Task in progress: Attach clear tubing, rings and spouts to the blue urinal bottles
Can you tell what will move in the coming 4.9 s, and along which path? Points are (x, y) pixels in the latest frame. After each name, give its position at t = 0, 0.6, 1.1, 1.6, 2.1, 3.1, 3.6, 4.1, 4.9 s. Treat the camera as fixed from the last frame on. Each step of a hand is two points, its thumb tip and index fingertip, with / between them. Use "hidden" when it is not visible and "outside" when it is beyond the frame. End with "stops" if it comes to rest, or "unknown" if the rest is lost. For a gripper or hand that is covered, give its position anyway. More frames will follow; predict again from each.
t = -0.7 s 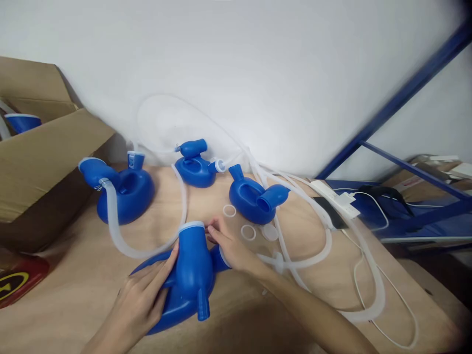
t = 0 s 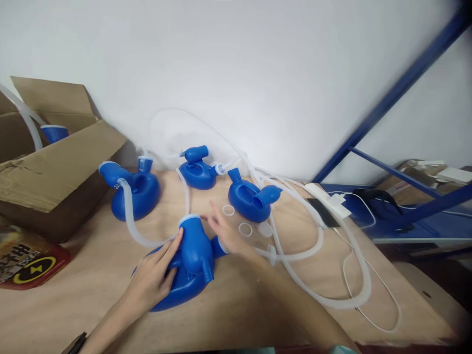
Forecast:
clear tube with cap: (317, 220) (323, 228) (311, 220) (304, 211) (290, 209) (301, 220) (302, 222) (310, 225) (306, 224)
left hand: (171, 258)/(179, 230) (167, 254)/(166, 223) (172, 254)/(177, 234) (172, 256)/(179, 239) (172, 256)/(182, 243) (173, 254)/(181, 239) (173, 253)/(181, 239) (173, 253)/(178, 242) (172, 254)/(177, 251)
right hand: (209, 215)/(207, 202) (264, 265)/(266, 234) (251, 247)/(246, 218) (218, 257)/(215, 224) (220, 252)/(207, 224) (211, 260)/(214, 217) (213, 262)/(214, 224) (207, 244)/(208, 237) (204, 242)/(205, 246)

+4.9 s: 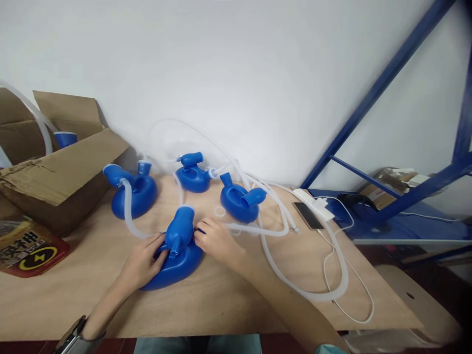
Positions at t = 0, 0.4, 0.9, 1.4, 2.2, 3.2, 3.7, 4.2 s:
blue urinal bottle: (173, 265) (174, 264) (175, 265) (175, 265) (178, 259) (172, 254) stops
clear tube with cap: (284, 218) (284, 219) (286, 218) (289, 224) (292, 230) (314, 203) (384, 209) (309, 256)
left hand: (165, 245)/(170, 243) (160, 246)/(168, 245) (162, 244)/(168, 245) (162, 244)/(171, 241) (169, 240)/(170, 234) (166, 236)/(165, 235) stops
right hand: (195, 235)/(195, 239) (193, 238)/(197, 235) (201, 248)/(201, 223) (194, 236)/(209, 223) (272, 258)/(271, 253) (313, 198)/(308, 199) (369, 199)/(378, 188) (309, 241)/(323, 226)

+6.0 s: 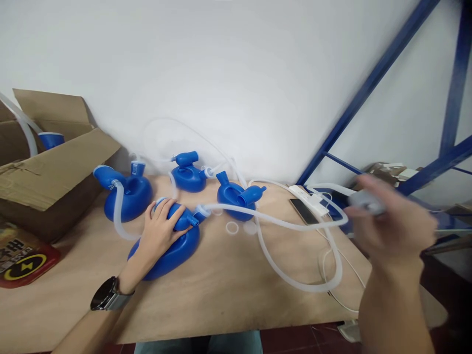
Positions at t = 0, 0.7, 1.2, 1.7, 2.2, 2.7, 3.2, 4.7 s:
clear tube with cap: (332, 222) (321, 231) (302, 203) (298, 198) (294, 193) (282, 197) (273, 195) (280, 192)
right hand: (308, 214)/(313, 191) (198, 221)/(208, 218) (191, 204)/(201, 219) unknown

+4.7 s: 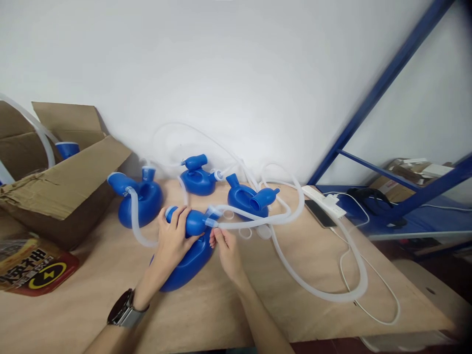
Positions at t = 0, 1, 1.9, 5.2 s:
blue urinal bottle: (186, 262) (187, 262) (188, 265) (179, 201)
blue funnel spout: (188, 221) (189, 222) (195, 224) (175, 173)
clear tube with cap: (299, 197) (302, 200) (340, 198) (215, 195)
left hand: (199, 228)/(190, 208) (198, 227)/(190, 208) (198, 233)/(197, 207) (219, 241)/(231, 229)
right hand: (214, 226)/(209, 239) (227, 243)/(224, 239) (307, 209)/(338, 191) (200, 213)/(199, 209)

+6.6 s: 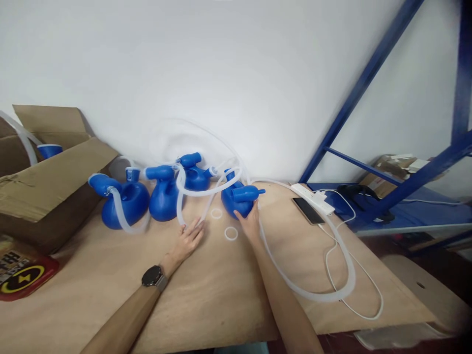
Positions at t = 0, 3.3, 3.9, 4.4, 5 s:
clear tube with cap: (205, 192) (210, 182) stops
blue urinal bottle: (236, 201) (225, 243) (218, 237) (217, 233) (226, 248)
blue funnel spout: (247, 194) (255, 236) (241, 235) (234, 234) (234, 233)
white plastic ring: (216, 213) (193, 220) (210, 199) stops
white plastic ring: (231, 233) (231, 233) (204, 268) (215, 248) (215, 245)
left hand: (194, 233)/(204, 230) (185, 227)/(181, 219) (208, 275)/(211, 260) (223, 254)/(214, 240) (222, 254)/(215, 233)
right hand: (236, 207)/(256, 198) (241, 254)/(253, 220) (239, 258)/(258, 216) (223, 247)/(246, 218) (227, 238)/(241, 218)

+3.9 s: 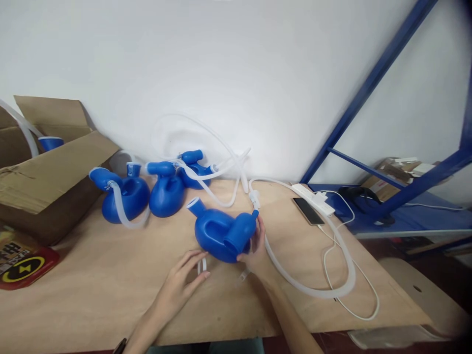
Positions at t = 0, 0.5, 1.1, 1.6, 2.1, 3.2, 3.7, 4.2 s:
blue urinal bottle: (218, 234) (216, 231) (225, 246) (226, 247) (226, 248) (230, 247) (232, 251) (226, 241)
blue funnel spout: (240, 233) (233, 233) (233, 231) (235, 231) (234, 232) (236, 225) (235, 231) (167, 251)
white plastic ring: (202, 265) (214, 245) (214, 242) (215, 241) (213, 241) (216, 232) (218, 230) (138, 244)
left hand: (206, 272)/(210, 256) (222, 251)/(213, 237) (220, 251)/(214, 231) (220, 248)/(216, 229) (221, 247)/(215, 229) (230, 235)/(237, 205) (232, 228)/(228, 200) (152, 238)/(143, 232)
right hand: (237, 256)/(257, 215) (222, 245)/(246, 217) (226, 236)/(241, 217) (227, 236)/(243, 219) (233, 228)/(244, 217) (226, 235)/(231, 214) (226, 230)/(228, 221) (252, 269)/(251, 245)

